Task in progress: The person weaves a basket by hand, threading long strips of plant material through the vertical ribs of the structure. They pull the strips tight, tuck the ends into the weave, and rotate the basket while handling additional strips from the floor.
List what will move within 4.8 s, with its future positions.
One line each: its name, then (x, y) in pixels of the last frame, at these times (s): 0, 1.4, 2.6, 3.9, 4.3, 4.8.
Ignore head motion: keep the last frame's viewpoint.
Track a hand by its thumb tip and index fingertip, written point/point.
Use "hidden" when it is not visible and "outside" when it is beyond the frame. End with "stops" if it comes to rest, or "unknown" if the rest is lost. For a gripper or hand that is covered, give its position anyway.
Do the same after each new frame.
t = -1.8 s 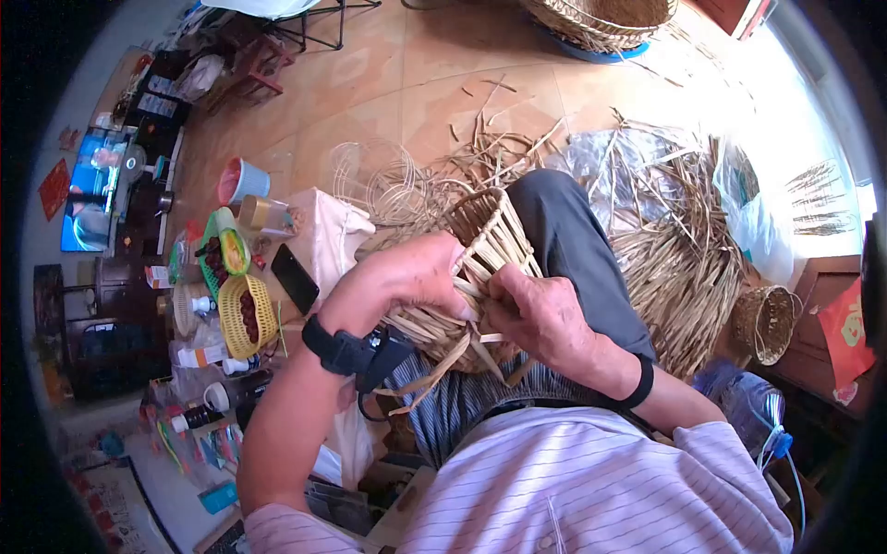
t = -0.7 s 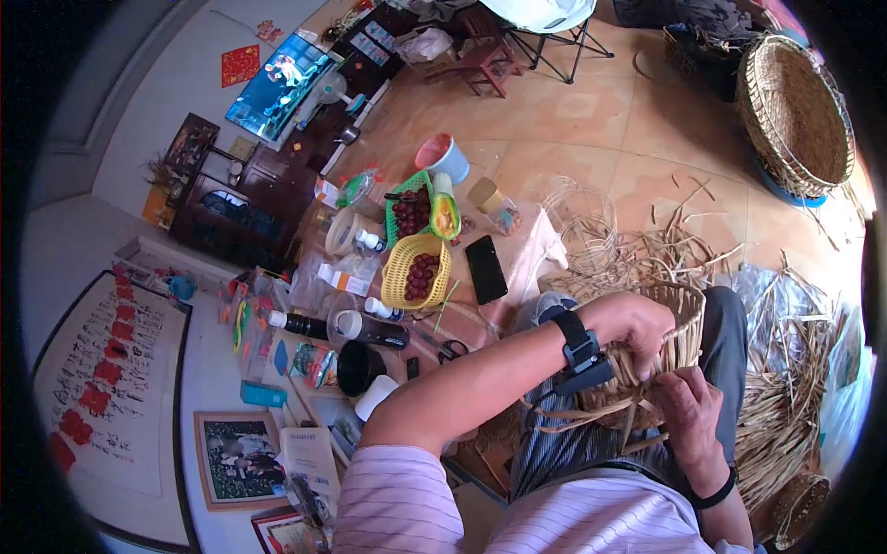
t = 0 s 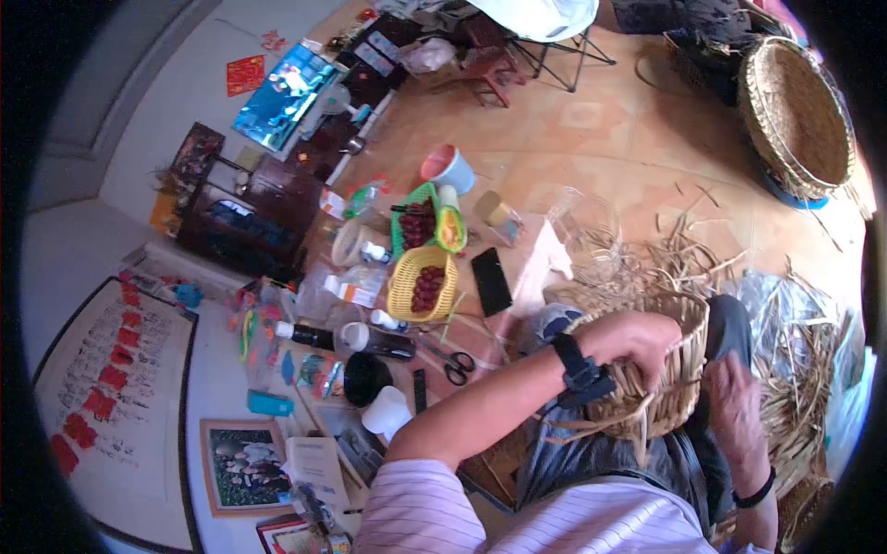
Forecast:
small woven straw basket: (654, 363) (637, 360) (647, 354) (662, 363) (650, 348) (650, 356)
long dried reed strip: hidden hidden (698, 378) (728, 369) (744, 372) (677, 284)
long dried reed strip: (596, 424) (530, 390) (632, 393) (733, 391) (755, 404) (741, 409)
left hand: (648, 387)/(664, 357) (646, 415)/(653, 406) (644, 398)/(653, 372) (665, 356)/(685, 331) (697, 380)/(704, 370) (639, 357)/(646, 364)
right hand: (708, 382)/(710, 374) (688, 396)/(697, 394) (771, 352)/(769, 350) (763, 386)/(752, 387) (804, 404)/(795, 402) (825, 384)/(818, 373)

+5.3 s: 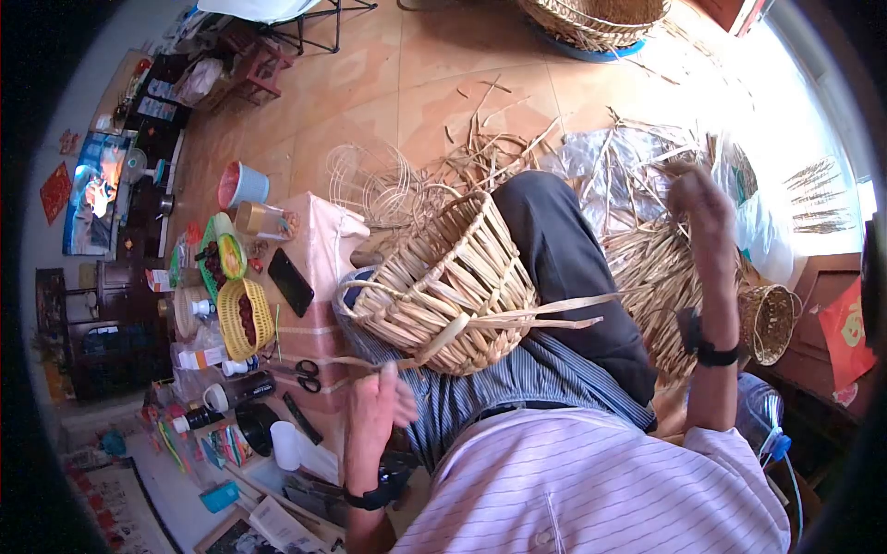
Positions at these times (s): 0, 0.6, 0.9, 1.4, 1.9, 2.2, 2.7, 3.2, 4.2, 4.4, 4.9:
long dried reed strip: (388, 364) (437, 370) stops
long dried reed strip: (561, 306) (587, 312) (576, 301) (566, 314) (563, 312) (571, 306) (582, 299) (582, 299) (492, 286) stops
left hand: (393, 364)/(406, 396) (456, 302)/(446, 262) (462, 300)/(452, 287) (465, 293)/(459, 268) (466, 247)/(451, 272) (435, 302)/(455, 296) (430, 291)/(439, 288) (435, 291)/(444, 282) (428, 255)/(431, 241) (422, 259)/(424, 253) (441, 283)/(449, 280)
right hand: (684, 178)/(667, 170) (486, 322)/(498, 312) (478, 319)/(489, 311) (486, 328)/(490, 317) (476, 318)/(476, 306) (484, 323)/(478, 310) (478, 327)/(478, 312) (489, 330)/(481, 309) (488, 303)/(498, 283) (487, 298)/(498, 280) (487, 294)/(497, 280)

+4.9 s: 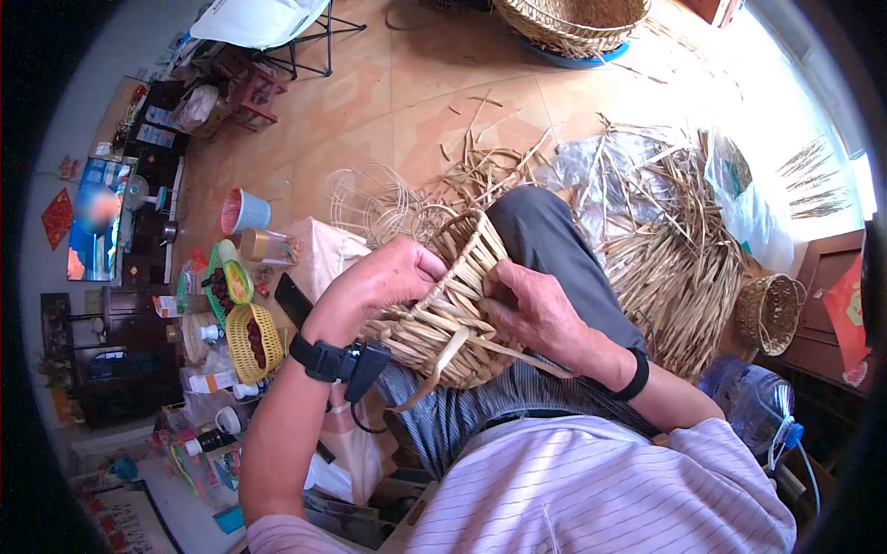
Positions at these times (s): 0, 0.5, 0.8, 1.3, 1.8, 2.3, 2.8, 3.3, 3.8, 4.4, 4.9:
small woven straw basket: (443, 302) (448, 303) (460, 295) (466, 293) (459, 292) (459, 287) (457, 290) (449, 305) (443, 313) stops
long dried reed strip: (489, 294) (477, 308) (500, 311) (549, 311) (507, 327) (540, 292) (545, 251) (551, 271) (535, 266) stops
left hand: (441, 300)/(449, 297) (442, 319)/(459, 316) (447, 301)/(461, 292) (480, 329)/(482, 306) (465, 329)/(475, 306) (472, 325)/(475, 308) (473, 310)/(474, 303) (469, 315)/(462, 303) (462, 322)/(462, 298) (460, 313)/(452, 286) (460, 315)/(472, 292)
right hand: (486, 308)/(495, 294) (495, 332)/(483, 308) (505, 344)/(500, 328) (605, 279)/(591, 254) (520, 341)/(523, 335) (598, 264)/(591, 259) (598, 203)/(586, 201) (608, 256)/(603, 228) (531, 323)/(541, 315) (496, 331)/(499, 319) (485, 352)/(486, 337)

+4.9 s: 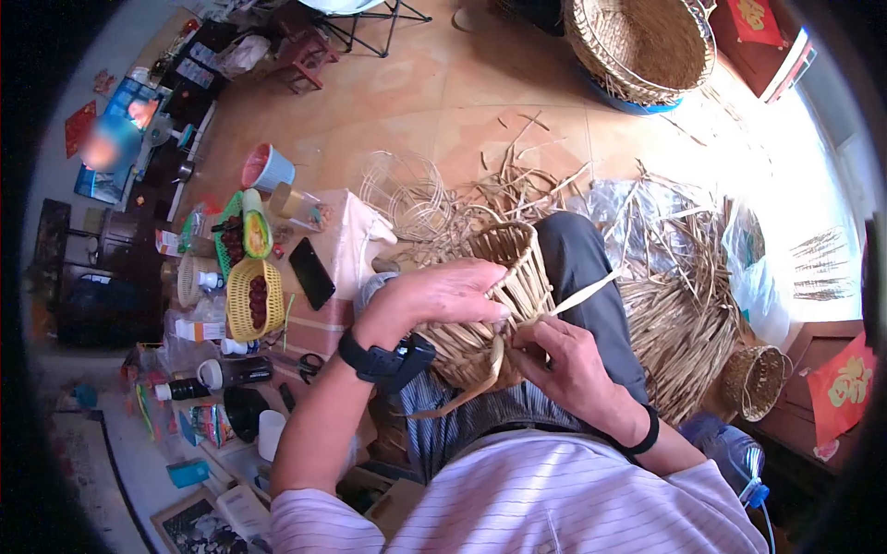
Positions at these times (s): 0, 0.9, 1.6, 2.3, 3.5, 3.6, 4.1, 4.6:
small woven straw basket: (482, 307) (471, 312) (481, 308) (485, 307) (485, 303) (484, 304) (486, 305) (498, 296)
long dried reed strip: (478, 388) (478, 388) (478, 388) (478, 388) (478, 388) (486, 390) (557, 310) (585, 333)
left hand: (502, 319)/(512, 299) (503, 313)/(490, 291) (489, 322)/(498, 298) (484, 327)/(503, 300) (496, 319)/(503, 300) (495, 321)/(502, 302) (493, 325)/(495, 305) (487, 298)/(488, 258)
right hand: (514, 359)/(520, 345) (515, 338)/(521, 332) (519, 329)/(527, 312) (530, 341)/(519, 321) (538, 361)/(519, 347) (518, 374)/(508, 360) (601, 275)/(585, 290) (688, 302)/(669, 312)

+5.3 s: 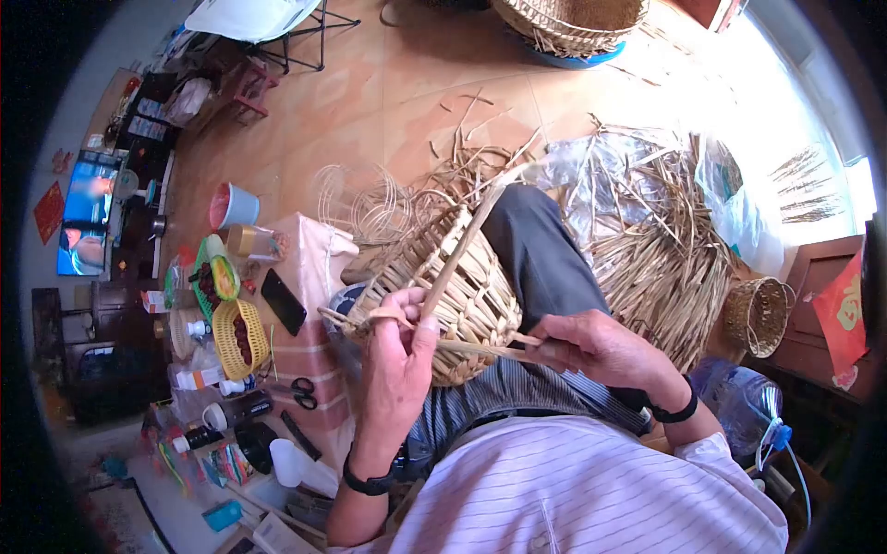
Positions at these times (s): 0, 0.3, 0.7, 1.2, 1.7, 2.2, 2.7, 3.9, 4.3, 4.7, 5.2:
small woven straw basket: (437, 294) (425, 299) (419, 306) (413, 313) (416, 312) (418, 313) (427, 315) (423, 313) (422, 311) (427, 310) (429, 299)
long dried reed strip: (499, 350) (461, 355) (484, 387) (475, 390) (477, 391) (491, 386) (495, 378) hidden hidden (477, 337) (480, 331)
long dried reed strip: (457, 252) (327, 374) (342, 405) (371, 417) stops
left hand: (433, 318)/(423, 300) (365, 333)/(389, 360) (360, 370)/(384, 363) (430, 459)/(491, 484) (443, 318)/(416, 294) (445, 326)/(430, 309) (446, 326)/(445, 297) (433, 338)/(431, 323) (448, 330)/(441, 308) (439, 348)/(446, 321) (420, 312)/(401, 293)
right hand: (537, 359)/(543, 348) (482, 368)/(494, 365) (471, 347)/(486, 376) (480, 337)/(492, 368) (448, 341)/(459, 356) (464, 336)/(481, 333) (455, 335)/(464, 321) (467, 346)/(450, 328) (467, 351)/(458, 329) (597, 201)/(597, 196) (490, 321)/(476, 304)

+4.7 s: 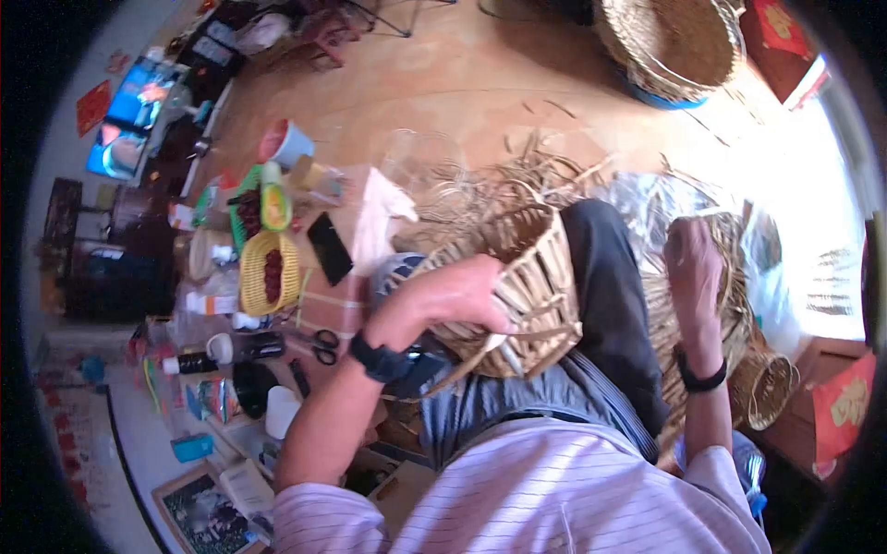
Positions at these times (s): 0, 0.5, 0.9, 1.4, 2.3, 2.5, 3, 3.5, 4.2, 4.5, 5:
small woven straw basket: (502, 294) (515, 283) (496, 282) (504, 282) (512, 274) (507, 274) (514, 278) (515, 280) (489, 294) stops
long dried reed strip: (543, 332) (548, 328) (543, 340) (566, 287) (571, 305) (616, 311) (564, 302) (602, 287) stops
long dried reed strip: (460, 371) (460, 371) (505, 328) (507, 338) hidden hidden (525, 325) (515, 348) (499, 379) (568, 400) (578, 364)
left hand: (507, 334)/(515, 310) (514, 293)/(504, 269) (510, 372)/(517, 361) (512, 343)/(501, 330) (519, 322)/(519, 312) (519, 313)/(518, 310) (523, 327)/(525, 306) (480, 306)/(472, 257) (510, 314)/(502, 288) (515, 333)/(509, 299) (519, 341)/(516, 301)
right hand: (673, 238)/(674, 234) (565, 320)/(560, 300) (545, 308)/(552, 302) (616, 258)/(619, 272) (618, 267)/(627, 259) (557, 322)/(561, 317) (611, 297)/(618, 293) (515, 362)/(496, 343) (532, 349)/(538, 338) (561, 338)/(558, 345) (606, 296)/(594, 307)

